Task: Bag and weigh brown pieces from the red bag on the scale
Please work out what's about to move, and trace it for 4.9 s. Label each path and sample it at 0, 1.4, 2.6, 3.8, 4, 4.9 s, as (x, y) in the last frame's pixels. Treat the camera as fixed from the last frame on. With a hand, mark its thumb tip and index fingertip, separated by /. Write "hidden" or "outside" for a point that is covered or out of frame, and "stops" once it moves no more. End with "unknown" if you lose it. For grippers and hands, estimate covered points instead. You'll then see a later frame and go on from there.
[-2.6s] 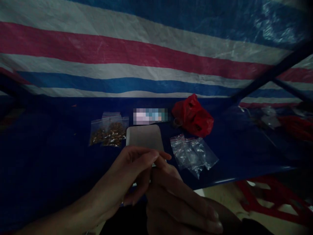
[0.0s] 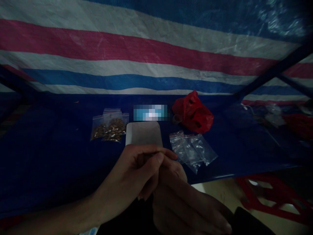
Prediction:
left hand: (164, 151)/(171, 157) (163, 171)/(162, 177) (122, 123)/(125, 123) (125, 127)/(129, 126) stops
right hand: (172, 166)/(218, 206) (159, 165)/(183, 202) (190, 116)/(185, 109) (175, 118)/(170, 117) (175, 118)/(170, 117) (187, 111)/(183, 108)

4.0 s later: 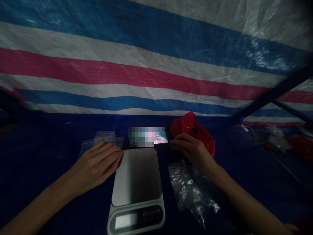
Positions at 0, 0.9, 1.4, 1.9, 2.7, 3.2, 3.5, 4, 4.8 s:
left hand: (118, 157)/(123, 156) (117, 157)/(123, 157) (118, 158)/(123, 158) (118, 159)/(123, 158) (117, 158)/(123, 158) (118, 157)/(123, 158) (119, 162)/(126, 162) stops
right hand: (174, 145)/(168, 143) (187, 134)/(182, 131) (189, 135)/(182, 135) (187, 138)/(183, 136) (191, 137)/(185, 136) (190, 134)/(184, 134) (187, 133)/(182, 130) (176, 142)/(172, 140) (194, 137)/(187, 134)

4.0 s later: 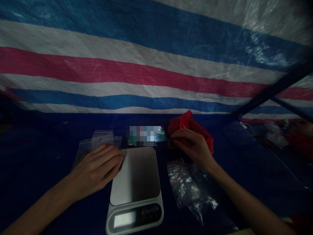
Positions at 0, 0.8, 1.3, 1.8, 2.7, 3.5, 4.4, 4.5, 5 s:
right hand: (174, 140)/(171, 138) (193, 135)/(186, 133) (190, 135)/(182, 133) (197, 127)/(190, 125) (176, 142)/(171, 142) (178, 140)/(171, 139) (171, 142)/(166, 139) (171, 140)/(167, 140) (176, 140)/(169, 140)

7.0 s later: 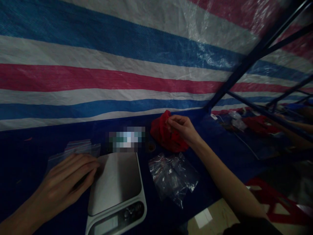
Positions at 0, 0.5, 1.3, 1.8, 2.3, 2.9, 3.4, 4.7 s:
right hand: (169, 122)/(167, 124) (173, 132)/(168, 134) (178, 131)/(173, 127) (172, 128)/(168, 125) (170, 127)/(166, 123) (170, 125)/(166, 127) (167, 124)/(164, 126) (147, 150)/(143, 150)

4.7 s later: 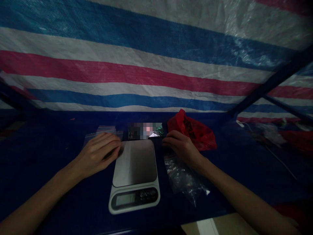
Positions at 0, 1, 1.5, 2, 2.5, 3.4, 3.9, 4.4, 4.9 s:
small round clear cup: (166, 142) (166, 142) (166, 142) (166, 142) (166, 142) (166, 142) (167, 142) (145, 153) (142, 156)
left hand: (118, 147)/(122, 148) (113, 143)/(116, 143) (114, 142)/(116, 143) (113, 142)/(115, 143) (103, 139)/(106, 141) (104, 137)/(106, 140) (102, 138)/(104, 140) (103, 140)/(105, 141) (102, 140)/(104, 138)
right hand: (164, 144)/(160, 144) (181, 139)/(168, 139) (188, 140)/(172, 138) (187, 136)/(173, 131) (175, 142)/(174, 140) (160, 199)/(157, 200) (168, 146)/(165, 125) (148, 159)/(144, 131) (196, 156)/(187, 151)

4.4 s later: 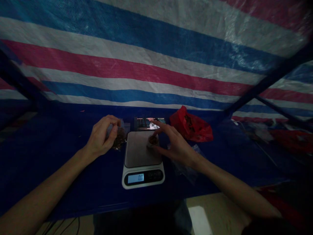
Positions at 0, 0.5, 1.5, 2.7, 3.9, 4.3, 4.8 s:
small round clear cup: (153, 142) (149, 144) (149, 144) (149, 144) (143, 132) (143, 128) (174, 136)
small clear zip bag: hidden hidden (166, 136) (136, 129) (136, 134) (135, 133) (135, 140)
left hand: (117, 128)/(118, 129) (117, 128)/(119, 126) (169, 143)/(171, 119) (138, 128)/(141, 127) (137, 135)/(140, 133) (141, 133)/(142, 128) (141, 123)/(140, 124)
right hand: (156, 146)/(154, 121) (196, 146)/(188, 142) (181, 128)/(178, 130) (156, 143)/(151, 130) (141, 139)/(139, 128) (144, 130)/(132, 121) (172, 137)/(173, 135)

